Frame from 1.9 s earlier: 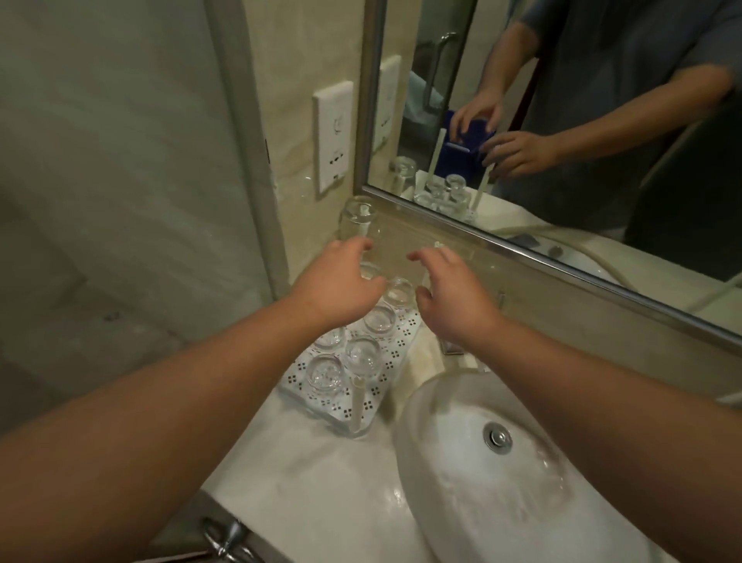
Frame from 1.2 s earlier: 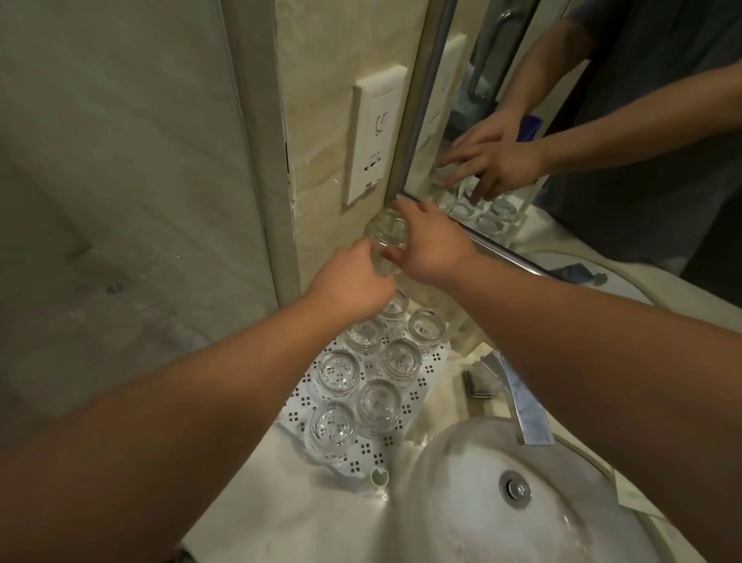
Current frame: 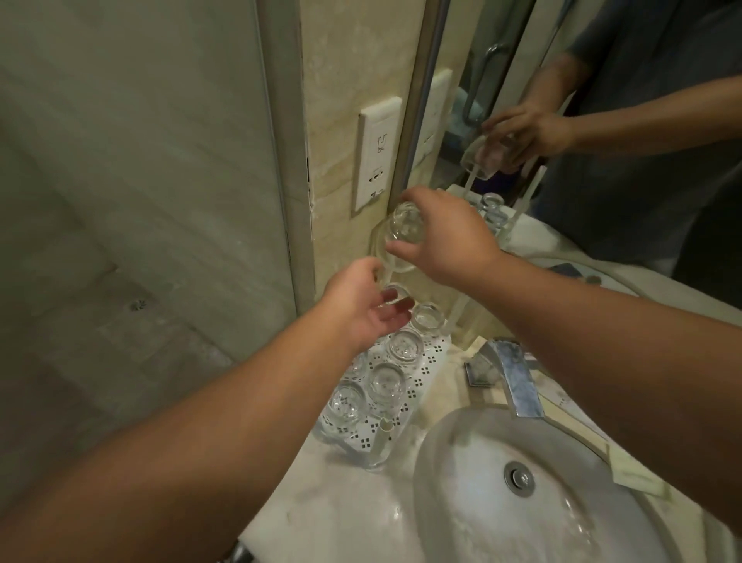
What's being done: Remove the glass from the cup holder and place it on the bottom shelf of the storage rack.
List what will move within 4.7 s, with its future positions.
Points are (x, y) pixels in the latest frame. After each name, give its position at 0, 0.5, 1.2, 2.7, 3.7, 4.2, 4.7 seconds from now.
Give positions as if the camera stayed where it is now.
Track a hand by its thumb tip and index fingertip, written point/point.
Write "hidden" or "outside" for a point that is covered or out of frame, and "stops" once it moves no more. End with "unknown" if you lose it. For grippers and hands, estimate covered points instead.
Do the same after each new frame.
clear drinking glass: (401, 236) (391, 313) (388, 347) outside outside outside outside
left hand: (384, 268)/(387, 278) (348, 283)/(432, 333) (385, 271)/(412, 312) (728, 540)/(679, 444) outside outside outside
right hand: (386, 241)/(402, 194) (355, 322)/(373, 255) (373, 357)/(398, 272) (665, 550)/(720, 524) outside outside outside

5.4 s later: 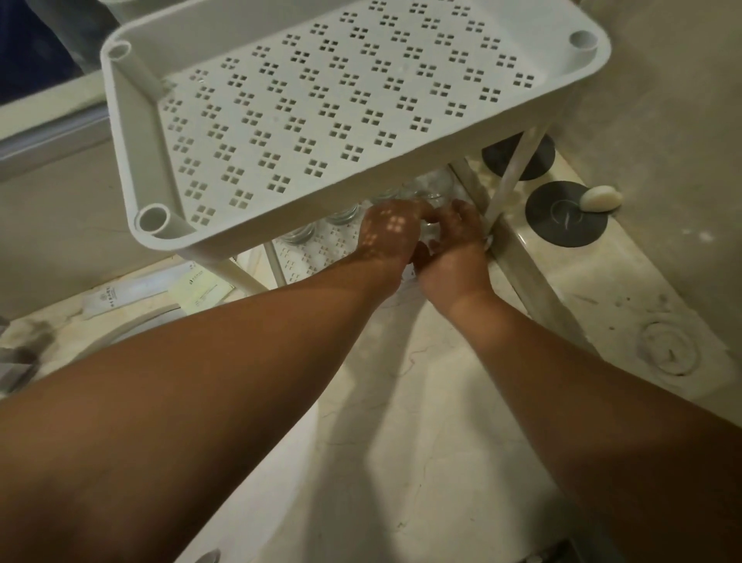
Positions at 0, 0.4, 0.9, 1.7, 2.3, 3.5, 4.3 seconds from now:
clear drinking glass: (429, 226) hidden hidden (427, 192) stops

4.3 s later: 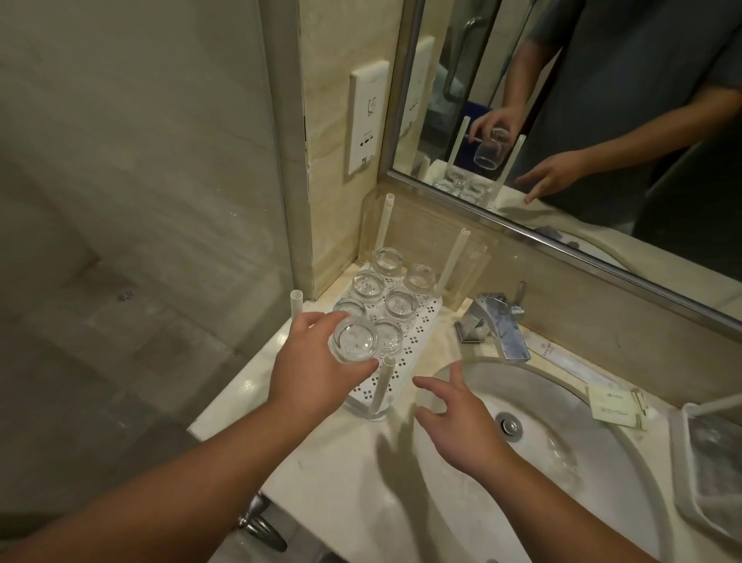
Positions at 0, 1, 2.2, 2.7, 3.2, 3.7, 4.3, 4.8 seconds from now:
clear drinking glass: (354, 341) (540, 351) (559, 411) (663, 486) outside outside outside outside
left hand: (376, 361)/(352, 314) (586, 403)/(552, 325) (553, 460)/(548, 402) (641, 522)/(655, 456) outside outside outside outside
right hand: (417, 406)/(408, 376) (568, 359)/(479, 353) (527, 432)/(572, 365) (638, 498)/(683, 442) outside outside outside (733, 506)/outside

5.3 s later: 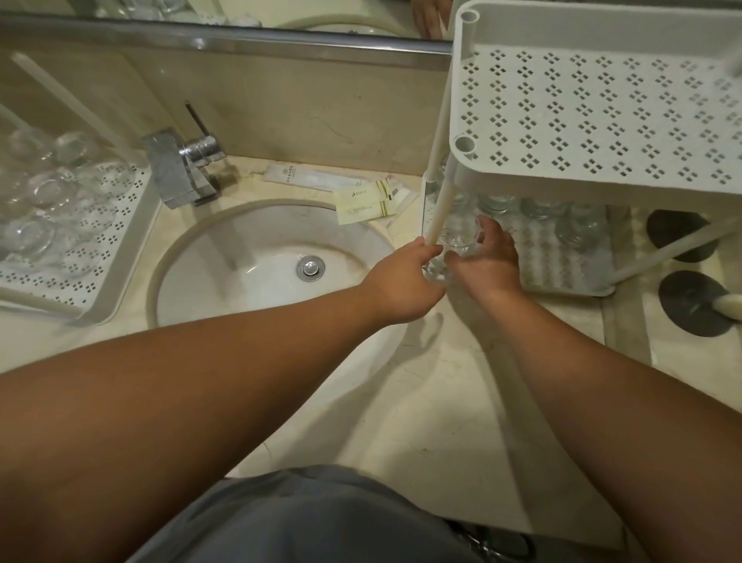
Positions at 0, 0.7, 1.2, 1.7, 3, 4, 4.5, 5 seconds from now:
clear drinking glass: (460, 233) (447, 215) stops
clear drinking glass: (29, 239) (29, 239) (29, 239) (29, 239) (29, 239) (22, 248) outside outside
left hand: (439, 278)/(439, 239) (437, 278)/(437, 240) (397, 278)/(398, 247) (263, 275)/(273, 240) outside outside outside outside
right hand: (449, 249)/(481, 214) (448, 228)/(478, 213) (459, 252)/(479, 233) (358, 287)/(367, 272) outside (28, 262)/outside outside outside

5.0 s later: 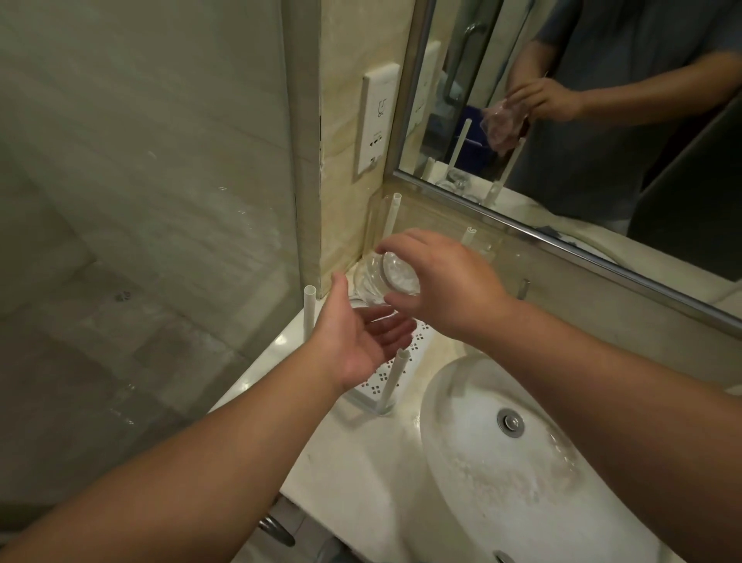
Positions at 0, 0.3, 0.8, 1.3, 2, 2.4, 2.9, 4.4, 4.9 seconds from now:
clear drinking glass: (387, 276) (377, 281) (384, 278) (407, 273) (541, 342) (686, 436) outside outside outside
left hand: (344, 269)/(400, 310) (343, 247)/(404, 290) (361, 239)/(393, 265) (426, 273)/(394, 238) (568, 370)/(543, 299) (707, 463)/(691, 391) outside outside outside
right hand: (386, 294)/(376, 247) (381, 299)/(364, 254) (378, 306)/(379, 253) (389, 305)/(430, 220) (506, 372)/(560, 308) (665, 463)/(712, 403) outside outside outside

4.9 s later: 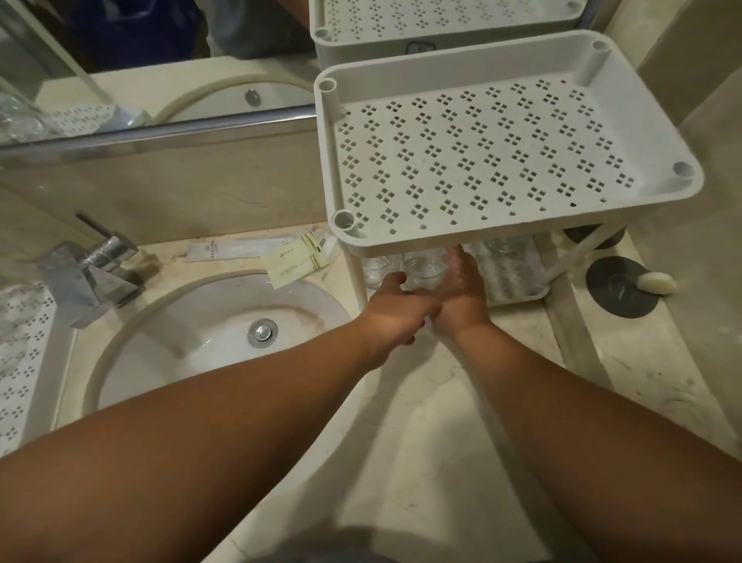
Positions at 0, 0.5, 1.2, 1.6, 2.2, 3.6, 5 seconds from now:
clear drinking glass: (425, 269) (425, 265) (402, 266) hidden hidden hidden hidden
left hand: (440, 308)/(406, 273) (438, 297)/(402, 258) (369, 338)/(356, 300) (202, 373)/(197, 326) outside outside outside
right hand: (413, 286)/(443, 244) (416, 280)/(439, 256) (392, 323)/(427, 273) (294, 376)/(311, 322) outside outside outside

